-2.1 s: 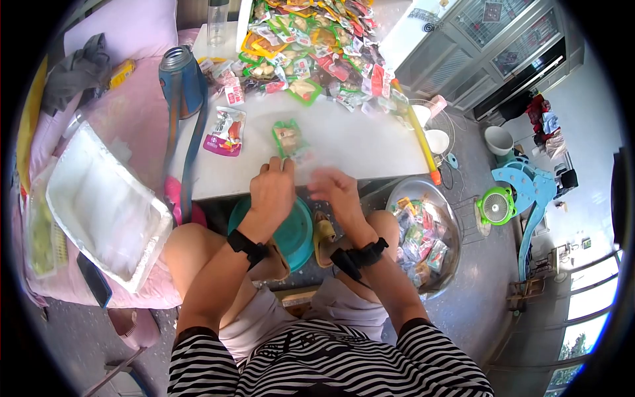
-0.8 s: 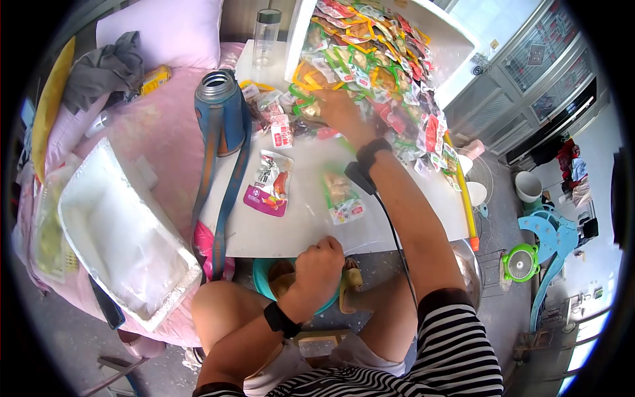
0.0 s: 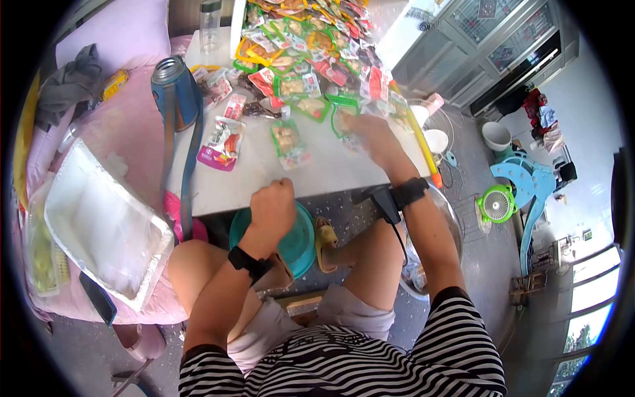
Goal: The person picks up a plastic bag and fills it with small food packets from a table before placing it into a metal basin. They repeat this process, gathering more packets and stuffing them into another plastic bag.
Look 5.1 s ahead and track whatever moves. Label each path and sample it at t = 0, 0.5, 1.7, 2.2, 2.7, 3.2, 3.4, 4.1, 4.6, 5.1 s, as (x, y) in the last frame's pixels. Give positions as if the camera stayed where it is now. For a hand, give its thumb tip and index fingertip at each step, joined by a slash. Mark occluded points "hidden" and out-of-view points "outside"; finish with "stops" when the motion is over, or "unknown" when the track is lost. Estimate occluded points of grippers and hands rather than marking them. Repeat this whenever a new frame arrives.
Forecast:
clear plastic bag: (291, 153) (293, 155) (271, 149) (264, 145) (264, 153) stops
green-edged snack packet: (289, 143) (292, 146) (270, 130) (269, 125) (270, 135) (274, 132) (271, 133) (275, 134) stops
green-edged snack packet: (346, 121) (327, 207) (271, 155) (262, 151) (261, 159) (265, 156) (262, 156) (260, 154) (260, 157) (259, 159)
green-edged snack packet: (295, 86) (295, 86) (295, 86) (295, 86) (295, 86) (295, 86) (295, 86) (288, 87) (319, 91) (330, 198)
left hand: (283, 196)/(284, 193) (289, 187)/(287, 187) (278, 188)/(279, 170) (279, 189)/(280, 167) (286, 198)/(285, 192) (289, 196)/(288, 187) (282, 196)/(280, 173) (282, 194)/(275, 170) (283, 194)/(283, 176) (286, 182)/(284, 182)
right hand: (347, 123)/(345, 123) (336, 203)/(331, 204) (302, 172)/(296, 166) (289, 159)/(282, 155) (285, 171)/(278, 174) (286, 166)/(285, 174) (304, 181)/(306, 191) (296, 99)/(295, 76) (342, 91)/(340, 89) (351, 188)/(346, 190)

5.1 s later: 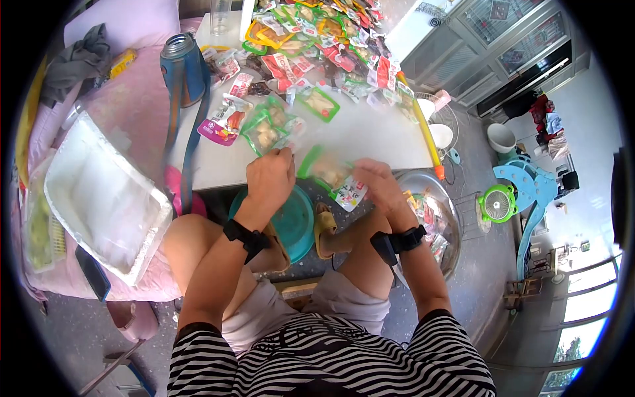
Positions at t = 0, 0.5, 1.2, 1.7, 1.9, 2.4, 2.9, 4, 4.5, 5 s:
clear plastic bag: (271, 128) (271, 130) (268, 128) (271, 128) (275, 127) (343, 202) (377, 319) (411, 256) hidden hidden
green-edged snack packet: (332, 176) (289, 140) (267, 127) (275, 130) (279, 132) (359, 211) hidden hidden hidden hidden
left hand: (289, 160)/(287, 159) (287, 167)/(291, 145) (288, 168)/(293, 147) (299, 185)/(299, 147) (296, 181)/(300, 146) (327, 188)/(332, 181) (374, 303)/(380, 297) (215, 263)/(217, 268) (124, 260)/(116, 249) (100, 230)/(99, 228)
right hand: (354, 169)/(349, 171) (315, 142)/(309, 143) (292, 147)/(292, 144) (331, 139)/(331, 141) (315, 135)/(315, 136) (387, 159)/(377, 154) (387, 306)/(389, 301) (419, 284)/(418, 284) (428, 225)/(422, 222) (407, 202)/(399, 195)

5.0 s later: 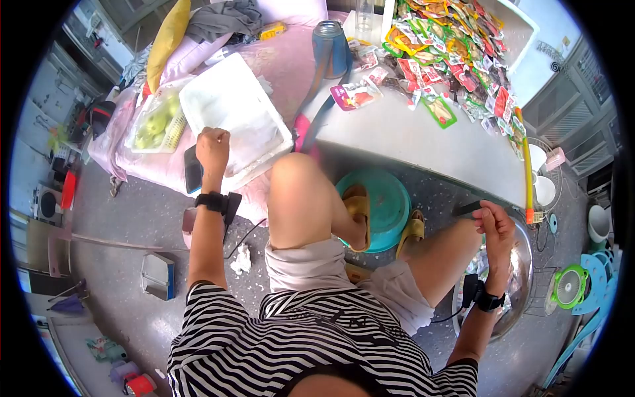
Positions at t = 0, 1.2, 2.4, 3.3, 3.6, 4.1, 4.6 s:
clear plastic bag: (236, 149) (409, 183) (459, 133) (400, 68) (378, 97) (386, 97) (364, 99)
dark snack packet with red label: hidden hidden hidden (401, 69) (401, 69) (400, 76) (444, 99)
left hand: (224, 135)/(224, 133) (412, 201)/(410, 172) (447, 117)/(452, 113) (378, 76)/(383, 65) (375, 130)/(370, 130) (389, 140)/(386, 138) (392, 126)/(387, 127)
right hand: (485, 210)/(481, 202) (438, 155)/(426, 159) (472, 143)/(464, 145) (420, 88)/(422, 77) (415, 106)/(421, 112) (411, 90)/(411, 96) (481, 119)/(478, 123)

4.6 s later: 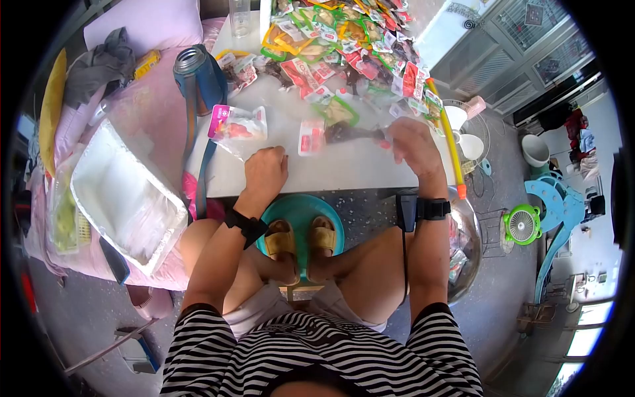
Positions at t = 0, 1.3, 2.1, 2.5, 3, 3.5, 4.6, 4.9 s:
clear plastic bag: (245, 136) (267, 138) (270, 137) (265, 135) (263, 130) (258, 131) (257, 140) (275, 156)
dark snack packet with red label: (337, 133) (268, 134) (260, 129) (252, 122) (250, 122) (248, 118) (249, 139) (262, 161)
dark snack packet with red label: (277, 71) (277, 71) (277, 71) (277, 71) (277, 71) (273, 69) (334, 183) (288, 156)
left hand: (283, 158)/(279, 161) (298, 168)/(308, 150) (293, 184)/(299, 171) (284, 185)/(289, 171) (285, 181)/(288, 168) (283, 180)/(287, 160) (288, 179)/(289, 175) (303, 188)/(307, 178)
right hand: (390, 128)/(386, 132) (312, 158)/(310, 160) (322, 122)/(328, 128) (291, 96)/(289, 86) (305, 87)/(304, 82) (279, 89)/(270, 77) (369, 193)/(364, 194) (328, 178)/(322, 177)

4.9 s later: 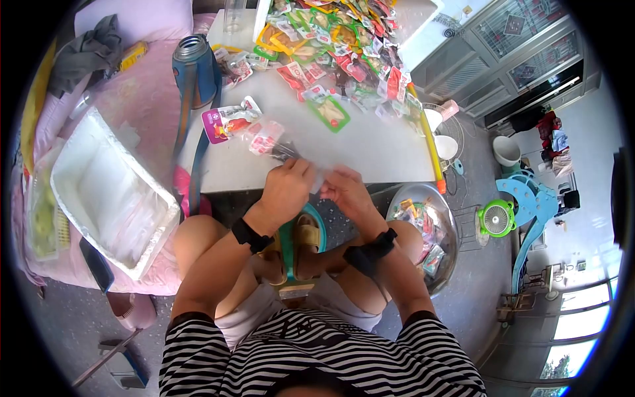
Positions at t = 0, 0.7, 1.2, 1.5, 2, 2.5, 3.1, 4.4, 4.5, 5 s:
clear plastic bag: (277, 149) (253, 143) (250, 143) (251, 144) (254, 141) (255, 142) (257, 140) (325, 145) (329, 162) (315, 183)
dark snack packet with red label: (278, 149) (247, 145) (247, 146) (246, 147) (246, 145) (249, 146) hidden hidden hidden hidden
dark snack packet with red label: (285, 151) (264, 137) (260, 138) (260, 139) (264, 136) (266, 136) hidden hidden hidden hidden
dark snack packet with red label: (234, 67) (234, 67) (229, 67) (232, 66) (318, 109) (320, 165) (264, 143) hidden hidden hidden
left hand: (304, 181)/(308, 171) (281, 187)/(279, 162) (283, 184)/(280, 162) (282, 182)/(281, 162) (286, 173)/(282, 173) (288, 171)/(285, 169) (296, 174)/(296, 169) (305, 154)/(313, 147) (308, 151)/(315, 146) (303, 153)/(305, 152)
right hand: (328, 171)/(322, 170) (299, 144)/(311, 151) (241, 84)/(230, 68) (248, 85)/(240, 77) (358, 119)/(350, 121) (357, 155)/(352, 157) (298, 166)/(293, 174) (353, 127)/(342, 125) (360, 132)/(350, 129) (322, 161)/(319, 152)

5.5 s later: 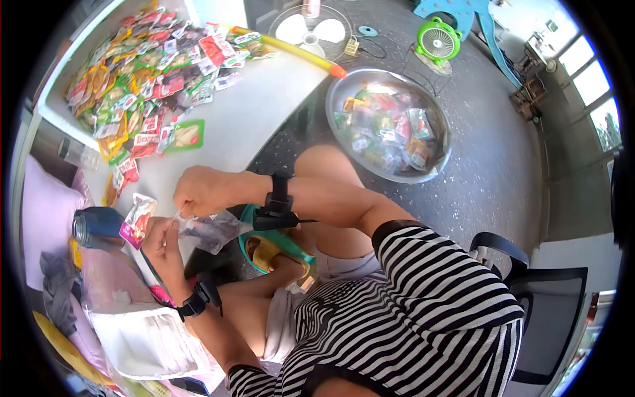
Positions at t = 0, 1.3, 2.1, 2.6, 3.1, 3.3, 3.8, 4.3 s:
clear plastic bag: (211, 229) (411, 150) hidden hidden hidden hidden hidden hidden
clear plastic bag: hidden hidden (131, 337) (133, 334) (155, 209) (149, 209) (147, 223) (144, 233)
left hand: (175, 224)/(174, 226) (177, 215)/(172, 205) (125, 328)/(117, 326) (135, 341)/(138, 344) (169, 212)/(154, 210) (185, 208)/(176, 206) (174, 209)/(171, 214) (168, 217)/(161, 219)
right hand: (188, 216)/(190, 213) (408, 125)/(404, 123) (146, 218)/(149, 220) (160, 222)/(165, 223) (160, 191)/(165, 194) (172, 188)/(180, 191) (161, 201)/(172, 203) (185, 210)/(195, 208)

